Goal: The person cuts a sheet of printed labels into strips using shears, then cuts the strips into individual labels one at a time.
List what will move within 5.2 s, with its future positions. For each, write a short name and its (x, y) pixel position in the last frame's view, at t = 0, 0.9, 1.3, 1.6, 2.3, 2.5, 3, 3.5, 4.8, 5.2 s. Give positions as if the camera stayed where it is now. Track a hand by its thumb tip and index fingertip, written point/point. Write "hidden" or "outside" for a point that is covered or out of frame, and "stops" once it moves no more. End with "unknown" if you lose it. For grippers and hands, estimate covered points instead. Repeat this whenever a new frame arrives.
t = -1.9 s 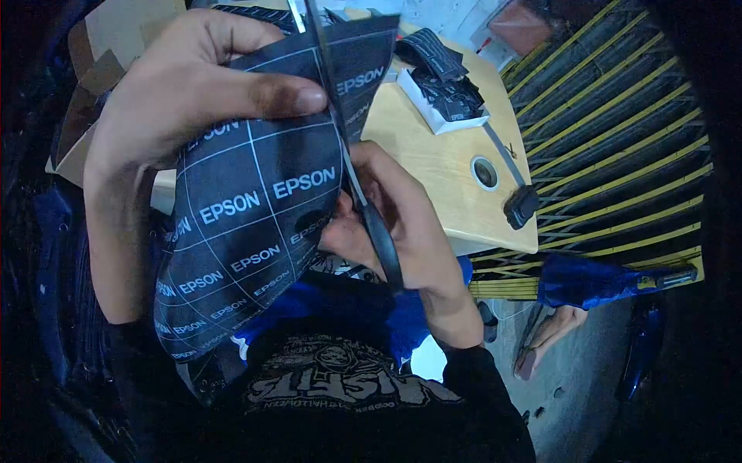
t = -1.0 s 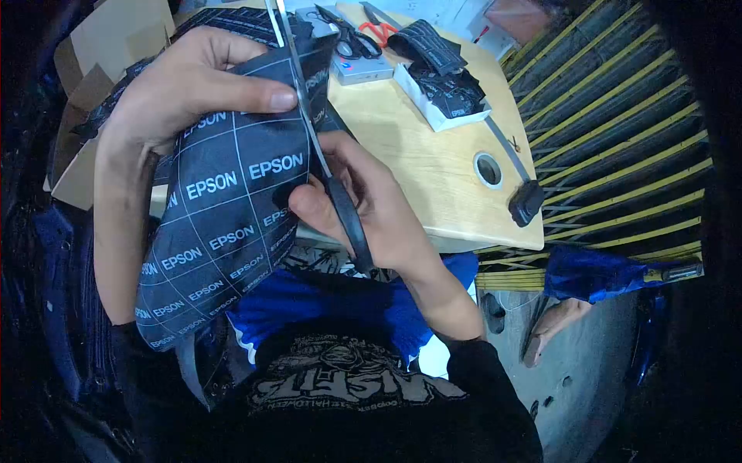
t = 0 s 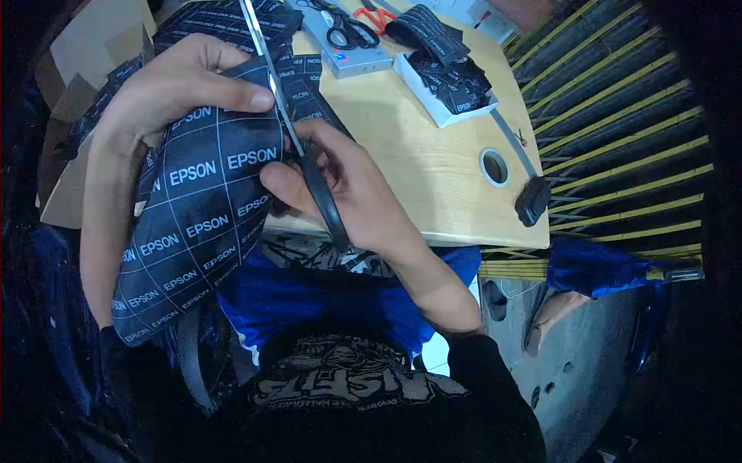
black-handled shears: (291, 130) (314, 162) (305, 171) (309, 173) (327, 161) (330, 169) (410, 140) (396, 178) (398, 281) (400, 280)
black EPSON label sheet: (203, 191) (233, 224) (222, 237) (223, 241) (233, 231) (256, 203) (319, 199) (312, 206) (347, 194) (347, 196)
black EPSON label strip: (284, 87) (319, 127) (308, 136) (311, 137) (308, 187) hidden hidden hidden hidden hidden
left hand: (265, 106)/(269, 98) (285, 138)/(287, 127) (280, 159)/(282, 147) (281, 163)/(284, 154) (275, 135)/(275, 123) (277, 80)/(269, 65) (375, 315)/(368, 293) (356, 259)/(366, 270) (381, 242)/(381, 247) (386, 244)/(386, 249)
right hand: (266, 180)/(277, 150) (285, 190)/(294, 173) (280, 213)/(293, 201) (283, 213)/(292, 204) (292, 196)/(297, 169) (297, 218)/(302, 172) (376, 174)/(384, 150) (379, 222)/(391, 183) (380, 323)/(386, 294) (381, 323)/(384, 291)

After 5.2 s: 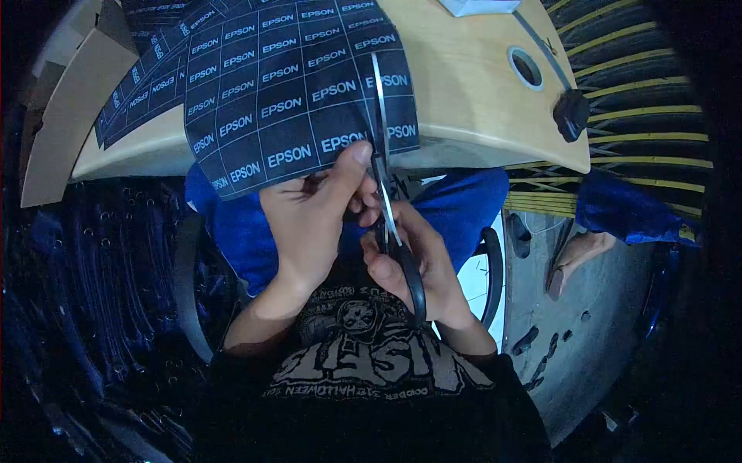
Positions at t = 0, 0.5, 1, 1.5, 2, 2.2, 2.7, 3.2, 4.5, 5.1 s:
black-handled shears: (387, 203) (382, 203) (381, 201) (379, 196) (375, 195) (375, 191) (379, 187) (377, 186) (396, 160) (399, 157)
black EPSON label sheet: (296, 87) (290, 88) (292, 90) (293, 92) (287, 96) (289, 98) (293, 102) (290, 109) (295, 104) (298, 107)
left hand: (360, 149)/(362, 157) (357, 151)/(359, 158) (356, 155)/(358, 164) (359, 159)/(358, 168) (353, 165)/(351, 175) (352, 167)/(352, 176) (359, 175)/(355, 176) (355, 181)/(353, 176) (380, 195)/(380, 184) (381, 201)/(380, 187)
right hand: (359, 267)/(368, 219) (355, 266)/(367, 221) (357, 267)/(365, 217) (357, 261)/(361, 213) (348, 261)/(356, 211) (348, 259)/(354, 209) (348, 253)/(355, 208) (343, 249)/(354, 207) (373, 216)/(365, 192) (370, 211)/(366, 188)

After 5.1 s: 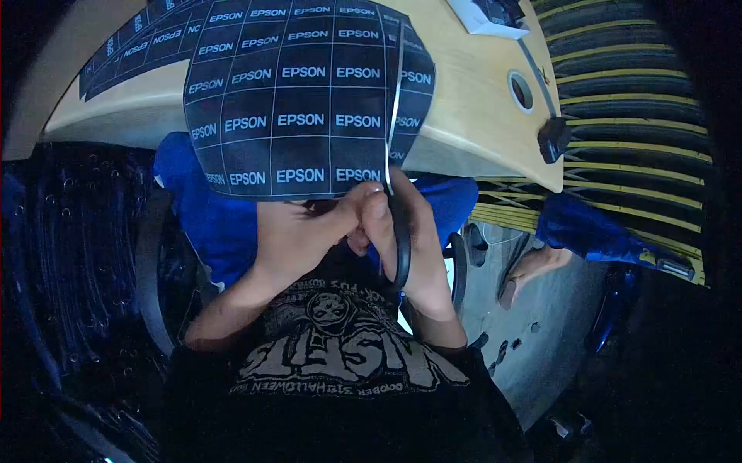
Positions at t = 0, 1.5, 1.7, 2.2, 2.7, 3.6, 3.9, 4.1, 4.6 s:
black-handled shears: (390, 156) (380, 150) (378, 148) (371, 145) (365, 142) (357, 137) (359, 136) (360, 137) (366, 133)
black EPSON label sheet: (304, 95) (291, 106) (286, 109) (279, 116) (275, 118) (260, 132) (265, 137) (266, 142) (269, 147)
left hand: (368, 194)/(368, 182) (360, 208)/(357, 181) (363, 210)/(357, 181) (359, 209)/(361, 192) (351, 208)/(354, 202) (348, 213)/(350, 193) (351, 231)/(350, 203) (358, 235)/(356, 203) (358, 236)/(355, 197)
right hand: (361, 201)/(352, 181) (357, 198)/(357, 170) (357, 195)/(358, 169) (355, 192)/(351, 171) (348, 186)/(344, 172) (334, 183)/(335, 171) (341, 181)/(340, 166) (344, 179)/(341, 161) (349, 180)/(347, 153)

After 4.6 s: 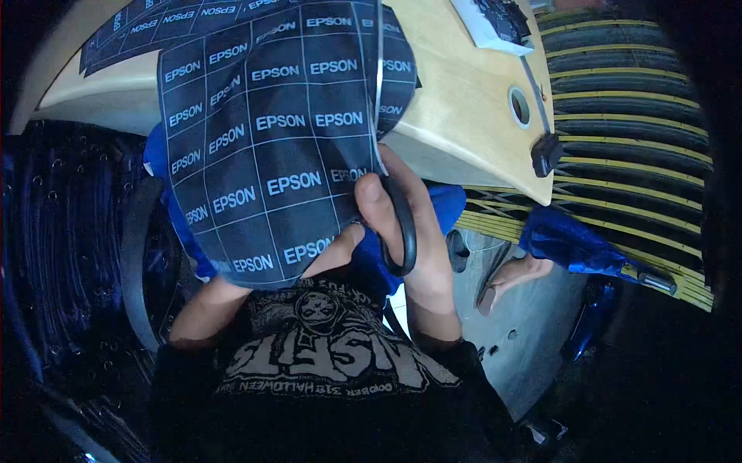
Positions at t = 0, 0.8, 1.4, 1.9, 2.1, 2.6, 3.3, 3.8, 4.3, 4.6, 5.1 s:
black-handled shears: (377, 135) (375, 128) (365, 121) (360, 117) (354, 117) (348, 117) (417, 115) (385, 162) (388, 168) (381, 164) (383, 163)
black EPSON label sheet: (276, 141) (276, 141) (269, 149) (265, 154) (261, 159) (260, 160) (335, 100) (292, 126) (284, 144) (275, 143) (272, 150)
black EPSON label strip: hidden hidden hidden hidden hidden hidden (456, 43) (417, 50) (419, 52) (405, 46) (410, 48)
left hand: (359, 236)/(358, 198) (345, 250)/(349, 226) (335, 251)/(344, 218) (307, 220)/(333, 205) (297, 204)/(335, 210) (273, 207)/(330, 219) (344, 17)/outside (299, 67)/outside (299, 82)/outside (309, 107)/(330, 3) (311, 115)/outside
right hand: (359, 181)/(353, 153) (346, 172)/(345, 147) (343, 158)/(332, 145) (333, 156)/(329, 144) (324, 160)/(329, 147) (324, 158)/(317, 151) (370, 187)/(376, 138) (341, 273)/(357, 168) (344, 288)/(354, 173) (337, 286)/(348, 172) (343, 291)/(354, 172)

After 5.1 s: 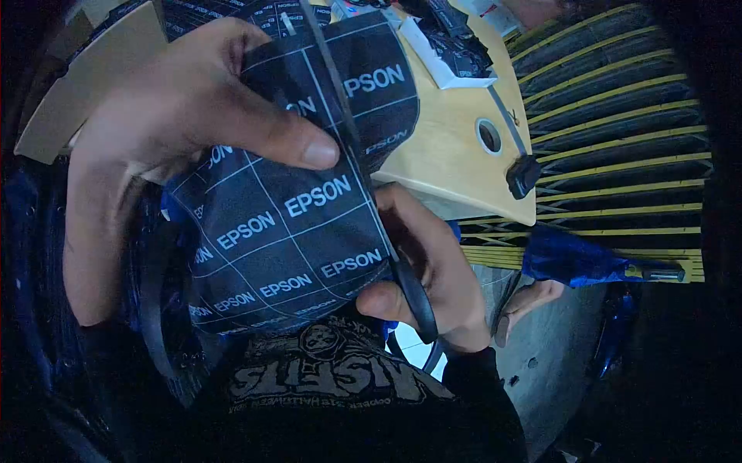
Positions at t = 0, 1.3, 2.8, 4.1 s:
black-handled shears: (373, 208) (375, 194) (356, 177) (348, 118)
black EPSON label sheet: (288, 203) (284, 198) (266, 206) (260, 129)
black EPSON label strip: (385, 113) (382, 113) (332, 65) (367, 4)
left hand: (314, 176)/(323, 67) (318, 165)/(301, 60) (316, 161)/(305, 84) (296, 37)/(290, 45)
right hand: (348, 311)/(352, 217) (357, 295)/(355, 209) (329, 258)/(328, 191) (296, 216)/(310, 126)

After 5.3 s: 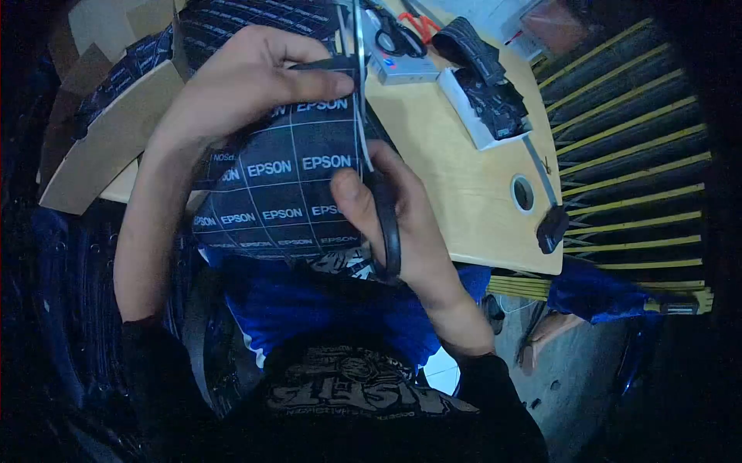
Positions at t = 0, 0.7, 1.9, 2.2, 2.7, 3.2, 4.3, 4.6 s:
black-handled shears: (364, 145) (364, 124) (367, 115) (356, 138) (427, 154) (423, 179) (402, 315) (402, 308)
black EPSON label sheet: (282, 176) (282, 164) (281, 154) (283, 143) (333, 184) (344, 196) (369, 217) (367, 214)
black EPSON label strip: (371, 116) (368, 104) (369, 98) (372, 114) hidden hidden hidden hidden
left hand: (341, 89)/(344, 90) (347, 91)/(355, 84) (341, 84)/(340, 90) (319, 29)/(319, 35) (360, 320)/(356, 309) (352, 257)/(361, 255) (389, 269)/(389, 271) (393, 270)/(392, 273)
right hand: (324, 184)/(336, 164) (332, 156)/(339, 154) (339, 142)/(341, 144) (323, 181)/(337, 149) (386, 201)/(400, 176) (395, 217)/(405, 191) (384, 358)/(387, 330) (377, 356)/(385, 322)

